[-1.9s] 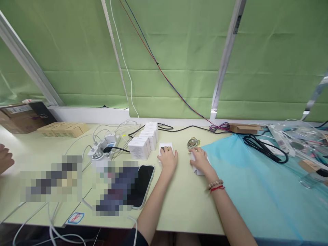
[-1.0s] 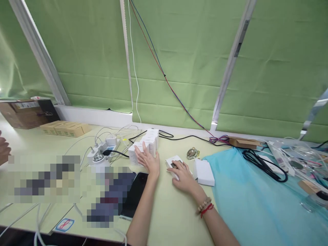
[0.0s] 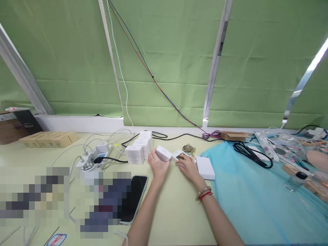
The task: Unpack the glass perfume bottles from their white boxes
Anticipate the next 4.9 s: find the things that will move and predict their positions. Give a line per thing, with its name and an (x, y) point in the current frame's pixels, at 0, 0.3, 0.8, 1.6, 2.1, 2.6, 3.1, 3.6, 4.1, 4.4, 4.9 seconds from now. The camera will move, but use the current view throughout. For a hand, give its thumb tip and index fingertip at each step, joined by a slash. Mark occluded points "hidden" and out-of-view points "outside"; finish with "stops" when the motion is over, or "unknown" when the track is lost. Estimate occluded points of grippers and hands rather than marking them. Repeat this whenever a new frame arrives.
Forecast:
white perfume box with gold picture: (179, 157) (187, 158) stops
white perfume box with green picture: (163, 154) (169, 157) stops
left hand: (169, 156)/(156, 149) (176, 160)/(164, 149) (174, 162)/(174, 152) (176, 162)/(174, 152) (179, 163)/(178, 153) (177, 162)/(176, 152) stops
right hand: (181, 165)/(176, 164) (180, 156)/(178, 151) (177, 161)/(176, 154) (177, 163)/(176, 155) (180, 165)/(179, 163) (187, 157)/(184, 157) (178, 162)/(177, 156) (179, 162)/(179, 159) (178, 163)/(180, 161) (176, 162)/(176, 164) (180, 164)/(177, 158)

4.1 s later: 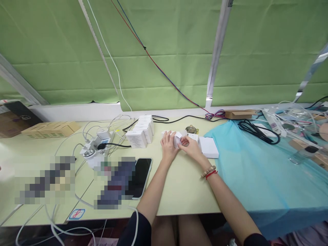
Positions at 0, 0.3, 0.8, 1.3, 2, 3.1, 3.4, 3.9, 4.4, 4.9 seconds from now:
small gold spray cap: hidden hidden hidden hidden (182, 138) (190, 140) (188, 143) (192, 141) (208, 133) (206, 127)
right hand: (179, 145)/(181, 143) (178, 143)/(178, 146) (181, 145)/(178, 139) (183, 143)/(180, 140) (183, 139)/(181, 135) (188, 144)/(187, 140) (187, 146)/(185, 147) (192, 143)/(191, 139) (205, 131)/(206, 131) (208, 129)/(206, 127)

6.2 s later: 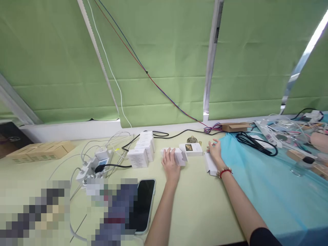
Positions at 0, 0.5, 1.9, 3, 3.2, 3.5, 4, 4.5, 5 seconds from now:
white perfume box with green picture: (174, 156) (173, 158) (179, 160) (182, 159) (181, 157) (180, 157) (174, 156) (171, 151) (169, 151)
round glass perfume bottle: hidden hidden hidden hidden hidden hidden (185, 157) (188, 163) (186, 161)
small gold spray cap: (213, 143) (203, 146) stops
left hand: (177, 161)/(175, 150) (176, 160)/(173, 151) (183, 163)/(181, 153) (187, 164)/(183, 153) (185, 163)/(182, 153) (183, 160)/(179, 151) (178, 159)/(176, 150) (181, 163)/(178, 147) (194, 165)/(187, 157)
right hand: (210, 142)/(213, 140) (204, 150)/(203, 144) (186, 160)/(183, 156) (189, 159)/(183, 159) (188, 158)/(183, 158) (187, 158)/(183, 157) (188, 155)/(184, 153) (187, 157)/(185, 155) (186, 156)/(183, 156)

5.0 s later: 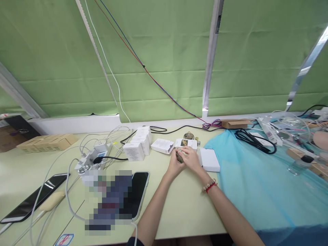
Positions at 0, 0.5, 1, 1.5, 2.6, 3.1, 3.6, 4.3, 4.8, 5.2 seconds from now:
round glass perfume bottle: (179, 156) (178, 156) (181, 157) (181, 156) (179, 156) (181, 158) (181, 157) (182, 153) (187, 156) (187, 153)
right hand: (180, 151)/(177, 152) (178, 151)/(174, 150) (180, 151)/(180, 149) (181, 150)/(181, 146) (178, 151)/(177, 152) (191, 141)/(189, 141) (194, 147)/(191, 144) (202, 147)/(199, 145) (199, 149)/(197, 147) (186, 156)/(185, 145)

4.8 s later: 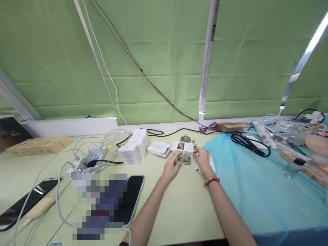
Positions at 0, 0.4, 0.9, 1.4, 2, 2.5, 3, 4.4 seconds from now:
white perfume box with gold picture: (184, 148) (184, 148) (184, 147) (181, 152) (185, 169) (185, 174) (183, 174) (183, 168)
round glass perfume bottle: (183, 159) (183, 157) (183, 159) (183, 164) (195, 157) (183, 144) stops
left hand: (182, 161)/(182, 152) (178, 162)/(180, 152) (175, 153)/(182, 145) (177, 157)/(180, 154) (187, 176)/(183, 166) (190, 187)/(188, 176) (191, 186)/(189, 175) (184, 178)/(188, 169)
right hand: (195, 152)/(193, 150) (182, 160)/(181, 149) (182, 164)/(180, 153) (185, 170)/(184, 166) (194, 148)/(191, 151) (182, 142)/(183, 141) (184, 144)/(184, 142) (191, 147)/(188, 148)

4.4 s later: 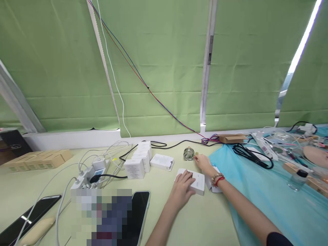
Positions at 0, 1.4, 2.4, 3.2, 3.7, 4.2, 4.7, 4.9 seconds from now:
white perfume box with gold picture: (191, 181) (196, 159) (198, 160) (197, 162) (202, 159) (205, 159) (197, 163) (196, 163)
white perfume box with green picture: (161, 162) (161, 162) (161, 162) (161, 162) (179, 176) (181, 171) (179, 164) (177, 161)
dark blue smartphone: (113, 221) (113, 221) (109, 229) (113, 220) stops
left hand: (193, 192)/(196, 182) (152, 215)/(146, 199) outside/(87, 234) (149, 221)/(135, 202) (184, 190)/(180, 167) (180, 179)/(176, 165) (173, 161)/(185, 165) (185, 169)/(182, 164)
right hand: (196, 159)/(193, 160) (197, 162)/(200, 159) (198, 162)/(200, 158) (198, 163)/(197, 159) (202, 160)/(203, 155) (209, 154)/(199, 155) (200, 157)/(194, 158) (198, 160)/(196, 156)

